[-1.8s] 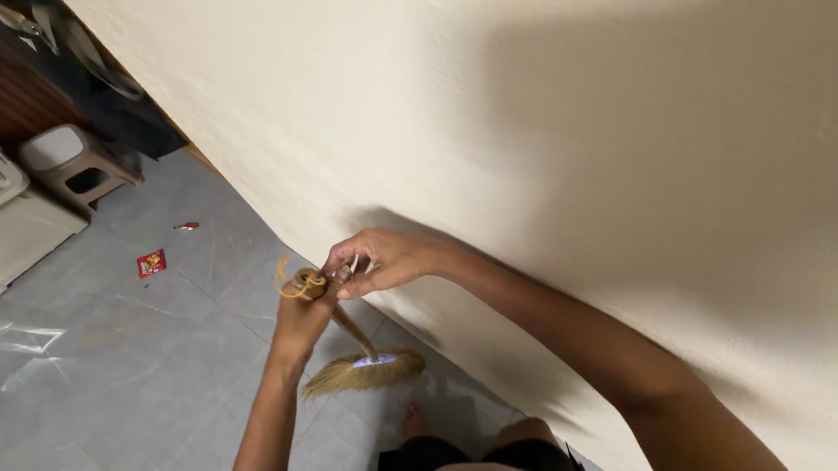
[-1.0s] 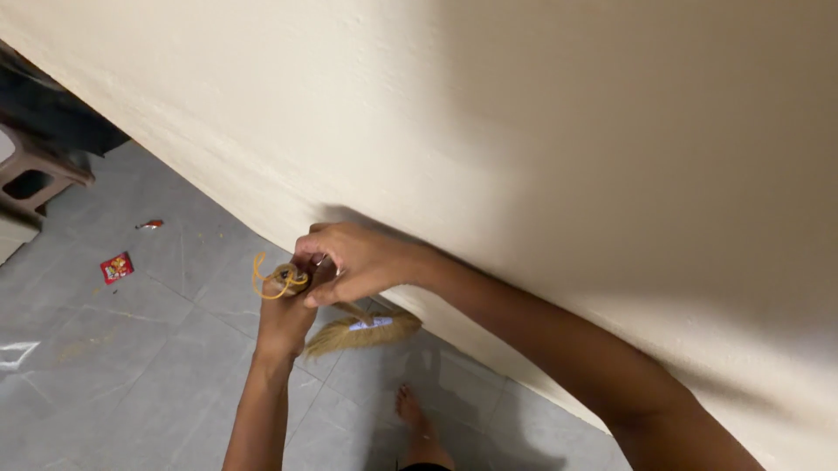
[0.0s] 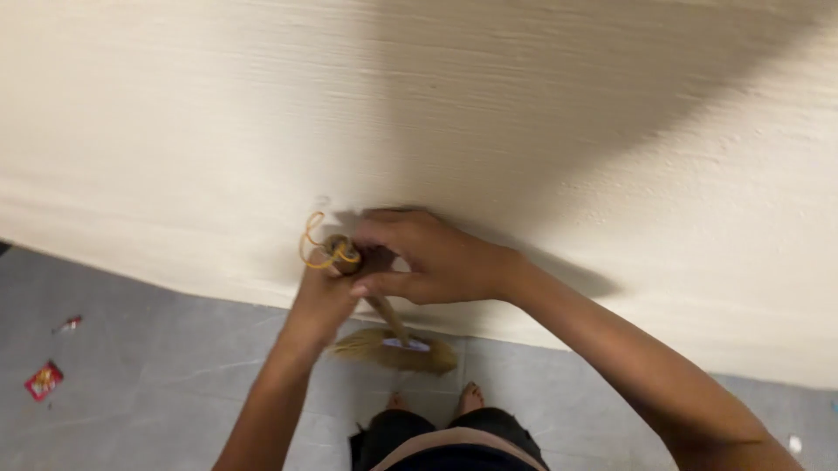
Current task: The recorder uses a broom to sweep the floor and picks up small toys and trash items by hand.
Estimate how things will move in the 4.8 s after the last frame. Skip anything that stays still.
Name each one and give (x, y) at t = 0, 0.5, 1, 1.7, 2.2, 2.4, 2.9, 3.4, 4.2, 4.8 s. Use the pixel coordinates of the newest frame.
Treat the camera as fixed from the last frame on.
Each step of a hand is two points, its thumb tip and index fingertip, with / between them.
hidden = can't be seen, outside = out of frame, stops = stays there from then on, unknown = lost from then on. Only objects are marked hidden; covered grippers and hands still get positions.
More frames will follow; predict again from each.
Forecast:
grass broom with wooden handle: (386, 314) (498, 328) (520, 331) (583, 379) (668, 393) (772, 418) outside outside outside outside
left hand: (376, 264)/(381, 248) (496, 298)/(491, 281) (525, 297)/(522, 281) (572, 315)/(574, 308) (665, 326)/(662, 324) (771, 358)/(771, 360) outside outside outside outside
right hand: (353, 294)/(349, 258) (479, 326)/(477, 288) (525, 324)/(525, 290) (564, 358)/(559, 307) (690, 374)/(695, 340) (832, 391)/outside outside outside outside outside

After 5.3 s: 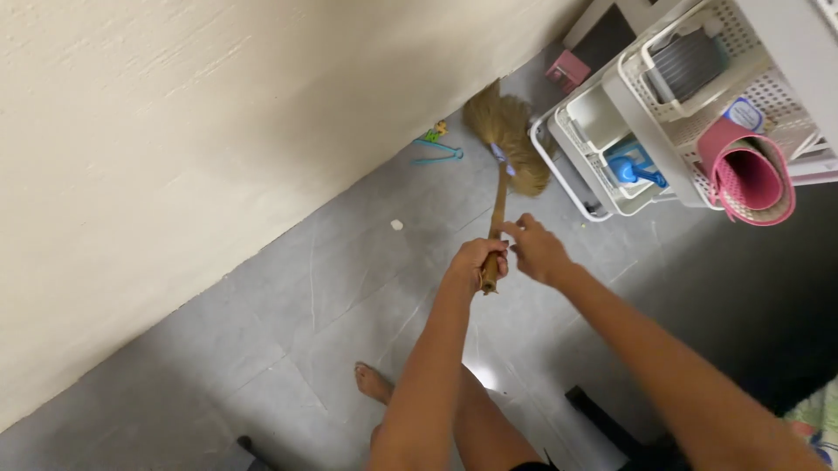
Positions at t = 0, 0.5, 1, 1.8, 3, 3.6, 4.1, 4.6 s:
grass broom with wooden handle: (500, 199) (401, 261) (247, 377) (591, 419) (383, 360) outside outside outside
blue plastic toy hanger: (439, 152) (392, 197) (249, 302) (215, 365) (215, 365) hidden hidden hidden
left hand: (505, 248)/(504, 250) (402, 314)/(401, 306) (247, 417)/(244, 423) outside (393, 401)/(391, 406) (825, 425)/(803, 414) outside outside
right hand: (510, 258)/(498, 231) (512, 297)/(511, 276) (438, 333)/(440, 313) (657, 328)/(651, 310) (734, 335)/(722, 323) (837, 283)/(819, 270) outside outside

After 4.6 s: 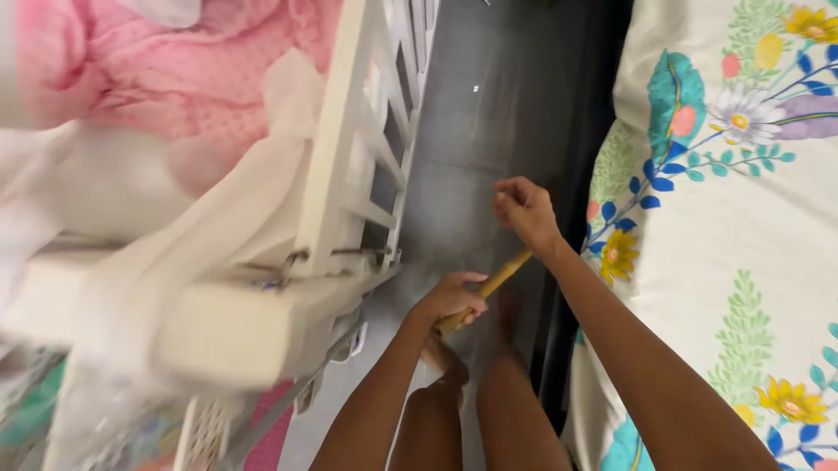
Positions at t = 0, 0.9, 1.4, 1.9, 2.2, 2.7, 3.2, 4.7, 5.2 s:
grass broom with wooden handle: (508, 271) (514, 119) (465, 104) (406, 130) (393, 158) (390, 178) (449, 167) (450, 105) (449, 146)
left hand: (481, 304)/(483, 275) (483, 210)/(479, 198) (484, 178)/(469, 165) (465, 161)/(445, 163) (452, 180)/(433, 186) (459, 198)/(453, 193) (524, 178)/(521, 177) (504, 143)/(486, 142) (525, 160)/(520, 159)
right hand: (499, 193)/(495, 184) (506, 140)/(514, 126) (462, 149)/(473, 130) (442, 166)/(435, 153) (437, 190)/(427, 181) (453, 202)/(437, 196) (517, 192)/(499, 184) (471, 151)/(466, 133) (485, 185)/(476, 176)

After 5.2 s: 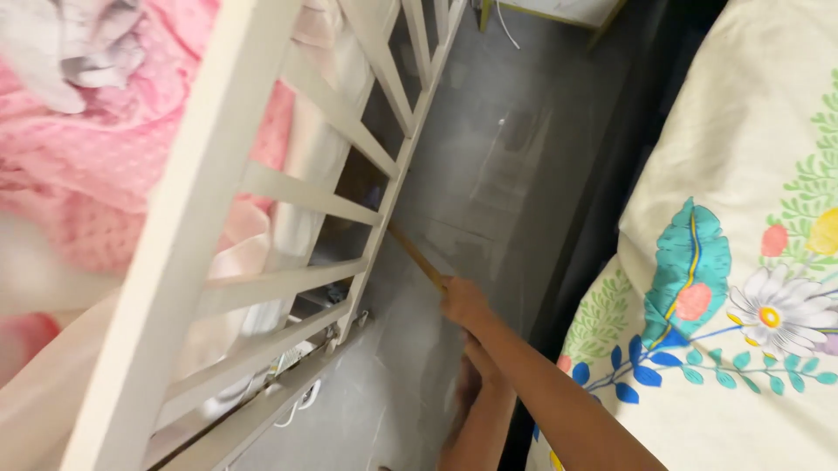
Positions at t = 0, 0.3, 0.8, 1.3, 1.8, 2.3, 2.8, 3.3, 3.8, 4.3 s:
grass broom with wooden handle: (409, 249) (405, 282) (437, 390) outside outside outside outside outside outside outside
left hand: (491, 295)/(489, 286) (499, 332)/(503, 324) (501, 461)/(516, 460) outside outside outside outside outside outside outside
right hand: (446, 300)/(440, 283) (457, 344)/(456, 324) (467, 425)/(474, 414) outside outside outside outside outside outside outside

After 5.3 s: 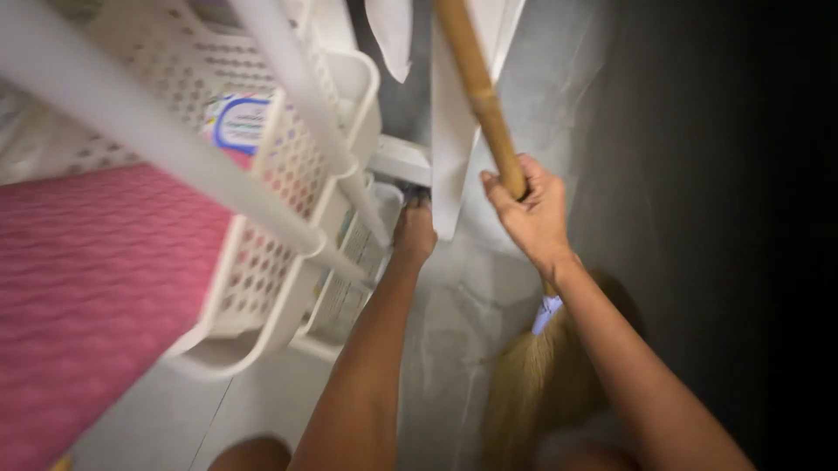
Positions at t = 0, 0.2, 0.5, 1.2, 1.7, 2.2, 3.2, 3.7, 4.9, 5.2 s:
grass broom with wooden handle: (534, 249) (535, 259) (530, 263) (510, 233) (510, 233) (510, 233) (510, 233) (510, 233) (510, 233) (556, 234)
toy car with green wheels: hidden hidden hidden (453, 196) (471, 228) (527, 218) (536, 215) (522, 211) (516, 197) (572, 194)
small orange cylinder: hidden hidden hidden hidden (494, 264) (494, 264) (429, 282) (350, 390) hidden hidden
left hand: (426, 227)/(422, 203) (428, 221)/(418, 185) (421, 229)/(413, 183) (409, 189)/(413, 189) (393, 188)/(407, 186) (392, 203)/(395, 198) (435, 301)/(434, 281) (405, 317)/(368, 297) (480, 281)/(455, 238) (574, 144)/(573, 180)
right hand: (486, 177)/(495, 186) (481, 168)/(503, 175) (475, 215)/(488, 186) (508, 196)/(502, 191) (457, 231)/(462, 179) (508, 219)/(518, 195) (516, 214)/(525, 190) (501, 212)/(511, 190) (500, 198)/(512, 170) (546, 180)/(557, 166)

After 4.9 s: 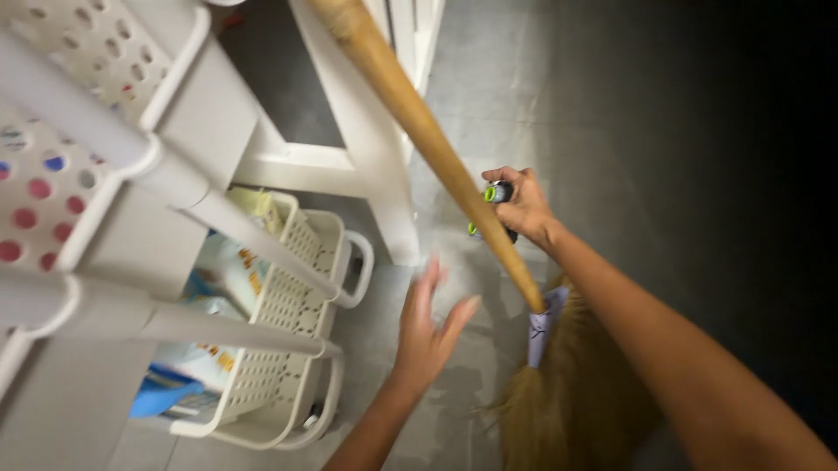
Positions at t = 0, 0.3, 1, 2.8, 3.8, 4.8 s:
grass broom with wooden handle: (504, 249) (546, 229) (577, 44) (465, 148) (425, 66) (670, 85)
toy car with green wheels: (495, 207) (553, 191) (677, 132) (618, 269) stops
left hand: (472, 304)/(435, 260) (543, 126)/(552, 169) outside/(563, 27) unknown
right hand: (479, 211)/(486, 180) (523, 183)/(532, 167) (720, 121)/(717, 140) (456, 164)/(453, 153) (498, 275)/(523, 208) (513, 233)/(521, 218)

